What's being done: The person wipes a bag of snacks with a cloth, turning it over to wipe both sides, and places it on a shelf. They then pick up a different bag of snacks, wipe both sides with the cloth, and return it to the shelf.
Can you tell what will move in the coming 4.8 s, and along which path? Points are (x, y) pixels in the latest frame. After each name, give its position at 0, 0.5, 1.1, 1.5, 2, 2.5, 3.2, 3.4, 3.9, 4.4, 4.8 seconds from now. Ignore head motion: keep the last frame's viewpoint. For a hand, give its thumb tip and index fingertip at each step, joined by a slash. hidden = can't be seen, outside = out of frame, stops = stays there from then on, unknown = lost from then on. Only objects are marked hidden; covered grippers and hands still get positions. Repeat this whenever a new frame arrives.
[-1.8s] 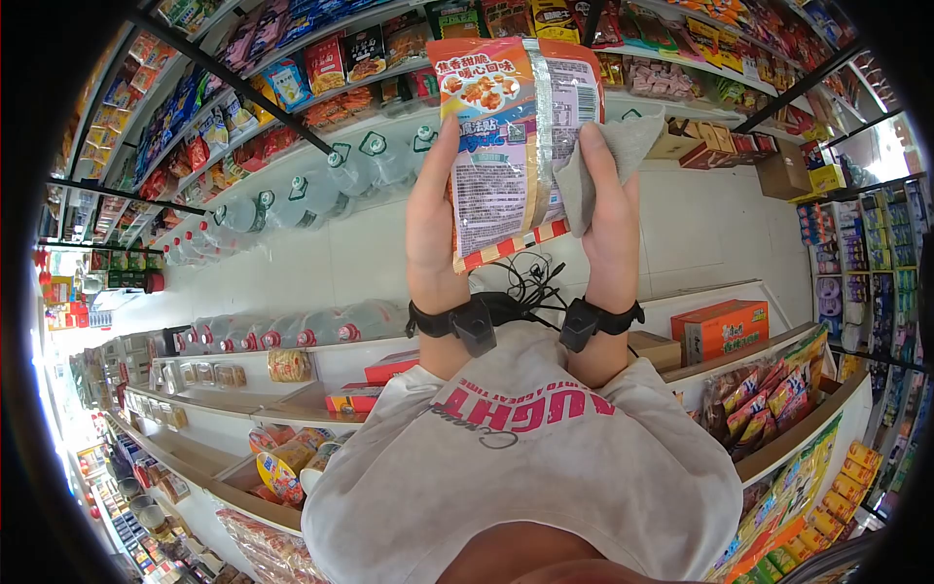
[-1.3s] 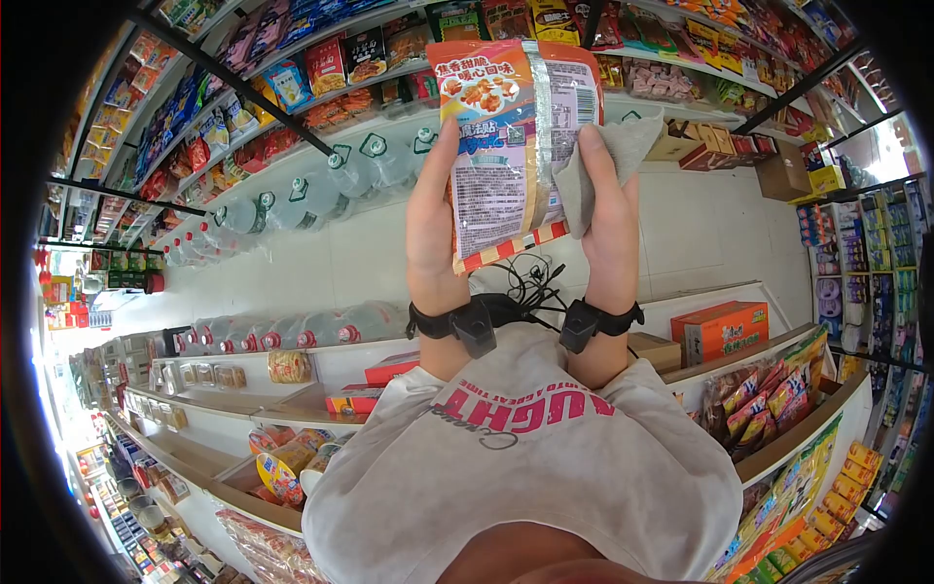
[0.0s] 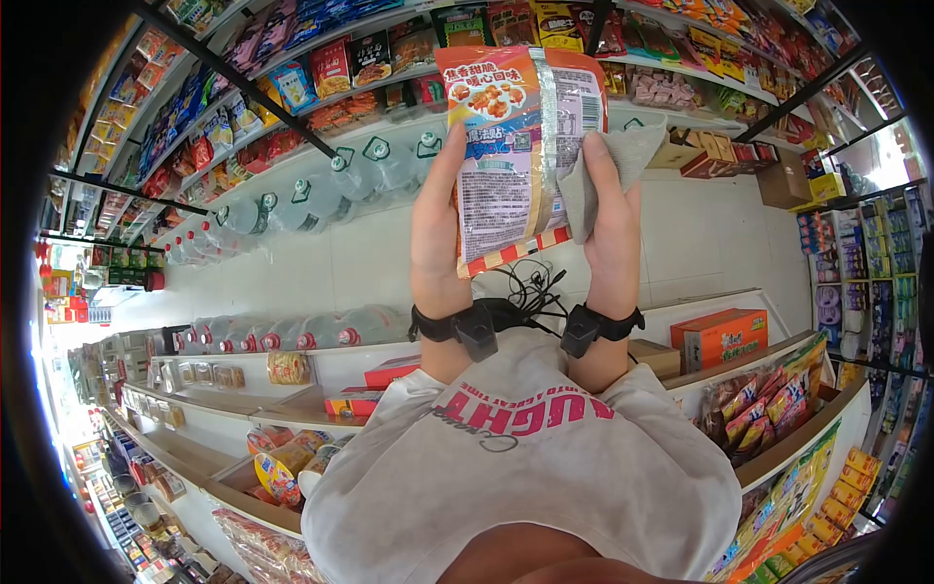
red-orange cartoon snack bag: (520, 153) (521, 154) (519, 155) (518, 155) (518, 153) (517, 152) (503, 150) (508, 150) (519, 155) (515, 156) (490, 149)
gray cloth: (610, 171) (612, 172) (611, 172) (610, 172) (609, 170) (606, 167) (633, 142) (638, 141) (661, 149) (639, 142) (505, 149)

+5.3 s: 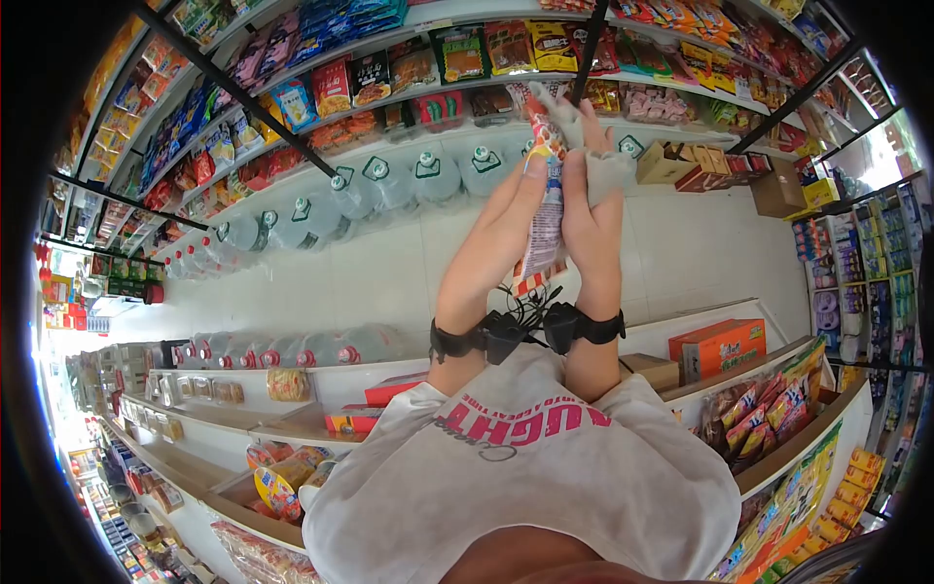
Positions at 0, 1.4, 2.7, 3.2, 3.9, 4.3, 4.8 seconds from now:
red-orange cartoon snack bag: (544, 197) (497, 133) (543, 199) (527, 129) (605, 38) (684, 32) (750, 38)
gray cloth: (584, 146) (622, 184) (573, 182) (565, 147) (637, 78) (710, 76) (750, 94)
left hand: (532, 162)/(562, 166) (418, 136)/(420, 108) (547, 160)/(560, 153) (511, 122)/(534, 124) (579, 13)/(585, 17) (666, 39)/(657, 37) (717, 36)/(716, 44)
right hand: (555, 161)/(569, 112) (565, 183)/(572, 147) (575, 163)/(561, 111) (560, 134)/(548, 125) (635, 56)/(620, 59) (706, 58)/(694, 59) (745, 75)/(737, 76)

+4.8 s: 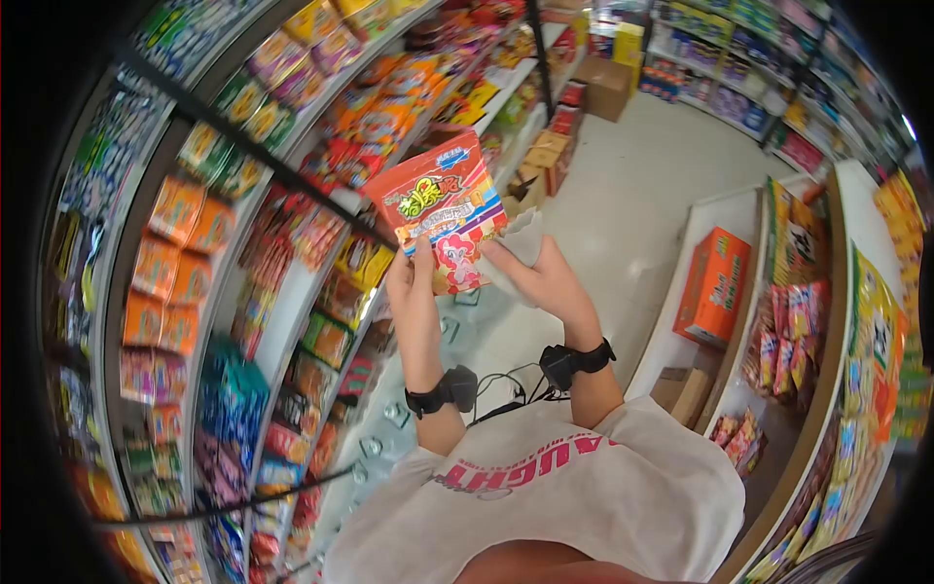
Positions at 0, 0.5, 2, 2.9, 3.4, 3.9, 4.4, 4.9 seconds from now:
red-orange cartoon snack bag: (441, 212) (512, 276) (745, 453) (725, 448) stops
gray cloth: (514, 251) (580, 263) (739, 482) (676, 333) (538, 280) (371, 298) (253, 290) (261, 295)
red-orange cartoon snack bag: hidden hidden hidden hidden (258, 268) (258, 268) (261, 282) (263, 295)
left hand: (421, 241)/(432, 232) (497, 289)/(505, 276) (751, 449)/(752, 433) (426, 274)/(443, 273) (332, 314)/(345, 305) (280, 348)/(289, 337) (249, 300)/(254, 291) (248, 301)/(259, 293)
right hand: (488, 248)/(484, 241) (565, 261)/(568, 242) (733, 479)/(733, 489) (680, 322)/(676, 317) (525, 263)/(533, 267) (364, 299)/(371, 297) (265, 283)/(249, 276) (273, 290)/(257, 284)

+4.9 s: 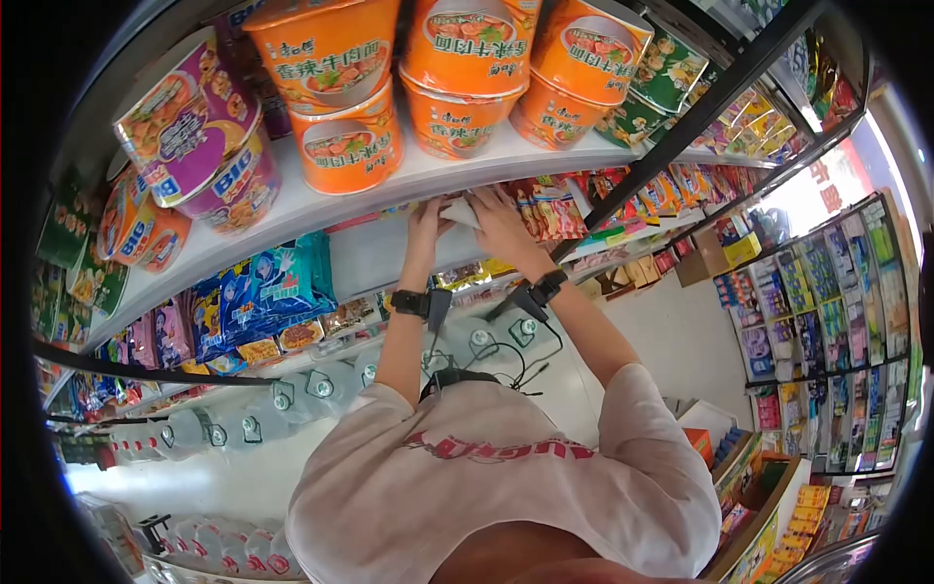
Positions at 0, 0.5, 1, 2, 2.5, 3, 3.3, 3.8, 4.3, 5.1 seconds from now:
gray cloth: (461, 212) (527, 264) (609, 296) (704, 478) (720, 451) (726, 465) (719, 466) (732, 448) (734, 455) (719, 468)
red-orange cartoon snack bag: (477, 223) (466, 241) (569, 269) (696, 442) (693, 450) (706, 446) (708, 431) (699, 427) (694, 445) (708, 425)
left hand: (433, 196)/(444, 196) (463, 228)/(474, 226) (557, 264)/(576, 265) (710, 430)/(701, 415) (715, 431)/(709, 444) (727, 432)/(717, 432) (721, 429)/(730, 389) (728, 401)/(736, 416) (724, 412)/(730, 426) (726, 402)/(728, 409)
right hand: (483, 225)/(471, 196) (540, 268)/(552, 231) (568, 334)/(597, 292) (702, 465)/(692, 461) (709, 448)/(720, 433) (733, 452)/(714, 442) (709, 444)/(710, 437) (707, 453)/(734, 429) (713, 447)/(741, 428) (713, 457)/(710, 449)

